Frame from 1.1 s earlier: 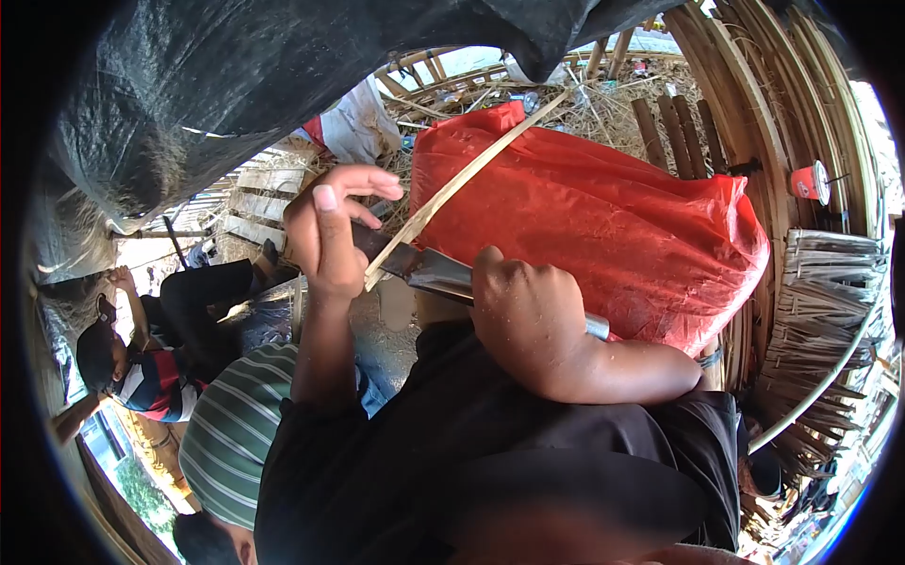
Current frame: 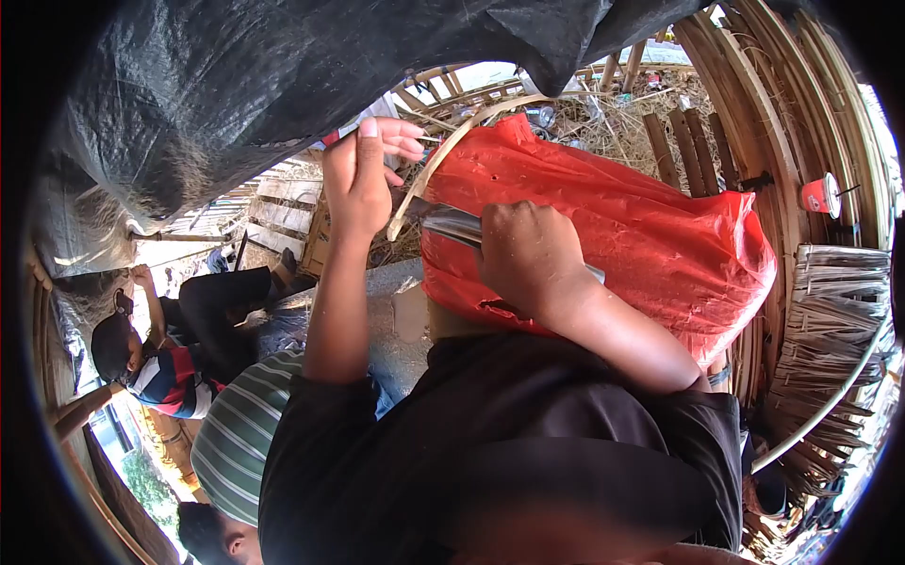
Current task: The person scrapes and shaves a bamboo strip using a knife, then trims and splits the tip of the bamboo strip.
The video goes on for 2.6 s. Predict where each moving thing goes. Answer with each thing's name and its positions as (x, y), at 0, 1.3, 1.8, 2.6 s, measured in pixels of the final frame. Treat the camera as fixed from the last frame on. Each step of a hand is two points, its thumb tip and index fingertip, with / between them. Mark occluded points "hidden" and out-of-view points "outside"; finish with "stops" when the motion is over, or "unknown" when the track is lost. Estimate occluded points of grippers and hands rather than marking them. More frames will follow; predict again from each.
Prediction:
knife with metal handle: (470, 229) (555, 211) (559, 267) (559, 258)
thin bamboo strip: (450, 143) (535, 156) (552, 204) (559, 202)
left hand: (365, 118)/(414, 133) (375, 155)/(390, 105) (490, 283)/(465, 238) (499, 289)/(495, 219)
right hand: (494, 238)/(506, 242) (586, 218)/(591, 199) (557, 290)/(590, 252) (554, 269)/(578, 239)

